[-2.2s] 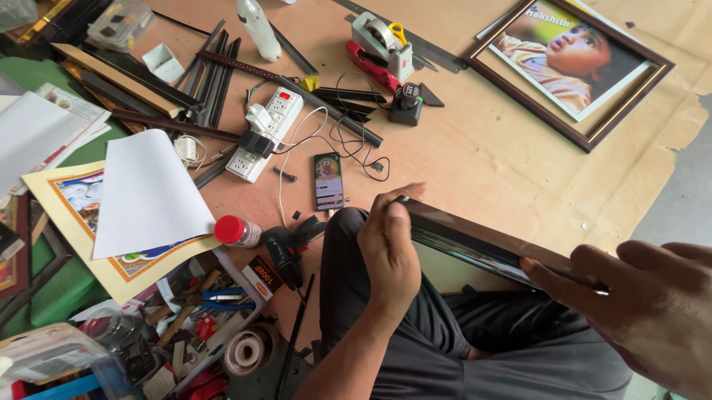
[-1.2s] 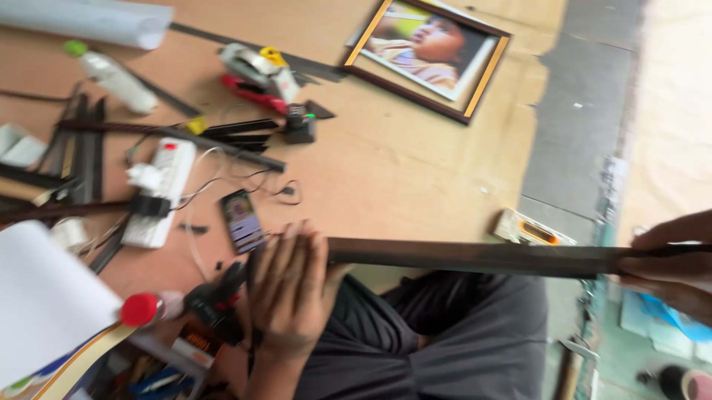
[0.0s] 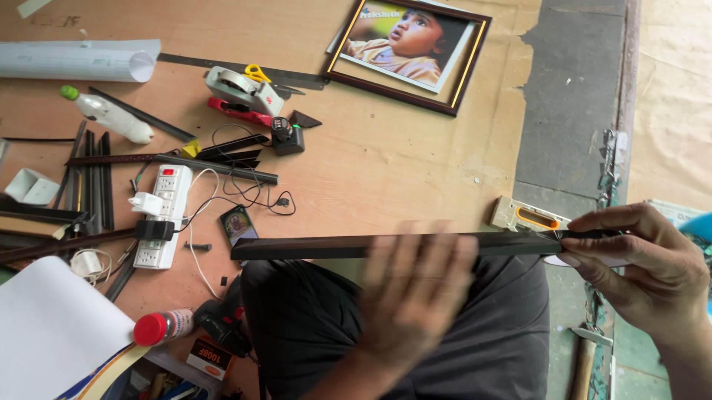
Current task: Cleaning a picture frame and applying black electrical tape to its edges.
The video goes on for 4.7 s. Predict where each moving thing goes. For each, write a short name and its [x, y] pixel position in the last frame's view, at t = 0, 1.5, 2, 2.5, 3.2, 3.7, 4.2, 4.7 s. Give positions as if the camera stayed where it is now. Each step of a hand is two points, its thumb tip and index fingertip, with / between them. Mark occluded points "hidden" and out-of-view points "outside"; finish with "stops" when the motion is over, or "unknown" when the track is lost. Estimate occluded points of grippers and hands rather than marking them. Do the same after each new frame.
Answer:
black picture frame: [395, 247] hidden [396, 246] [402, 262] [378, 262] [378, 264] [370, 263] [380, 262]
left hand: [463, 273]/[464, 237] [237, 264]/[227, 234] [259, 237]/[267, 246] [252, 247]/[262, 258] [247, 252]/[259, 266] [248, 253]/[258, 270] [245, 249]/[258, 268] [240, 249]/[256, 267]

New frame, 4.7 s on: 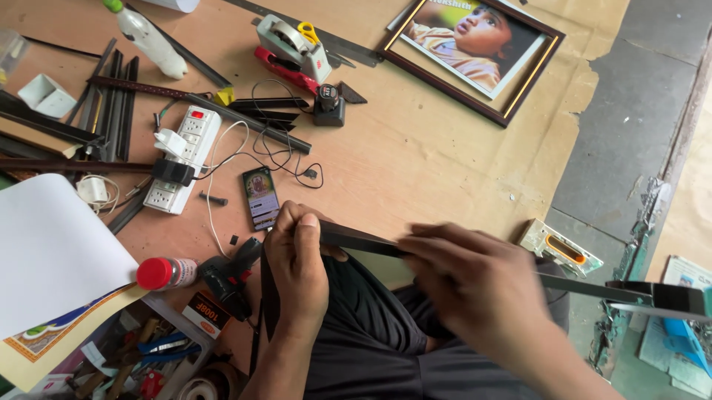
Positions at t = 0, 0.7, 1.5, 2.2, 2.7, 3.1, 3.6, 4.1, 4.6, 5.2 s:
black picture frame: [467, 261] [476, 265] [460, 271] [455, 265] [461, 250] [465, 250] [433, 235] [531, 244] [494, 254] [462, 253]
left hand: [310, 216]/[321, 237] [303, 218]/[326, 223] [285, 223]/[309, 179] [290, 224]/[324, 202] [288, 208]/[314, 217] [284, 202]/[315, 212] [288, 198]/[310, 213] [485, 243]/[467, 209] [458, 254]/[464, 224] [648, 283]/[632, 272]
right hand: [412, 265]/[403, 243] [367, 255]/[362, 235] [316, 255]/[314, 229] [318, 244]/[323, 210] [360, 236]/[350, 210] [572, 280]/[596, 252] [621, 320]/[688, 317] outside outside [620, 367]/[601, 359]

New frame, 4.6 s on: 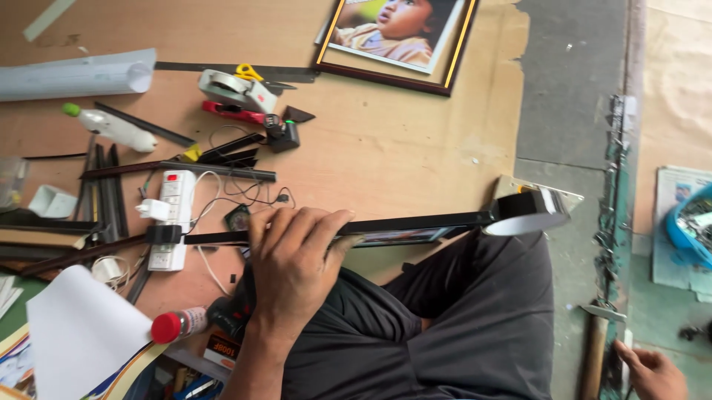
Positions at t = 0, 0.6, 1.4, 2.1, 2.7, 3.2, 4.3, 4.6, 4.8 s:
black picture frame: [367, 231] [329, 240] [329, 240] [329, 240] [329, 240] [329, 240] [329, 240] [335, 222] [316, 235]
black electrical tape roll: [526, 211] [506, 236] [485, 203] [456, 203] [455, 185] [572, 238] [536, 270] stops
white-handled knife: [625, 358] [592, 333] [313, 244] [281, 243] hidden [590, 238] [527, 289] stops
left hand: [353, 239]/[342, 210] [520, 217]/[524, 208] [496, 215]/[494, 213] [490, 216]/[492, 212] [509, 190]/[512, 189] [428, 249]/[453, 193] [422, 189]/[467, 197] [260, 230]/[247, 194] [199, 238]/[188, 222]
right hand: [617, 344]/[632, 360] [610, 299]/[594, 296] [470, 246]/[465, 243] [459, 241]/[460, 244] [546, 233]/[529, 221] [590, 247]/[606, 245] unknown

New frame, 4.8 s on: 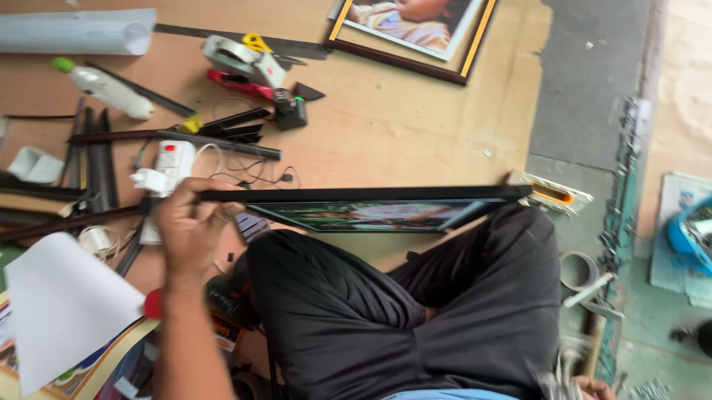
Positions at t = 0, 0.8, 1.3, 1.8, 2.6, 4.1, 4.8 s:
black picture frame: [362, 209] [313, 209] [363, 143] [359, 201] [388, 144] [514, 227] [506, 290]
striped cleaning cloth: hidden [391, 105] [458, 194] [480, 303] [359, 137] hidden hidden
left hand: [239, 204]/[227, 187] [384, 88]/[391, 86] [287, 24]/[303, 66] [228, 42]/[266, 78] [368, 155]/[360, 141] [352, 305]/[352, 275] [403, 252]/[409, 245]

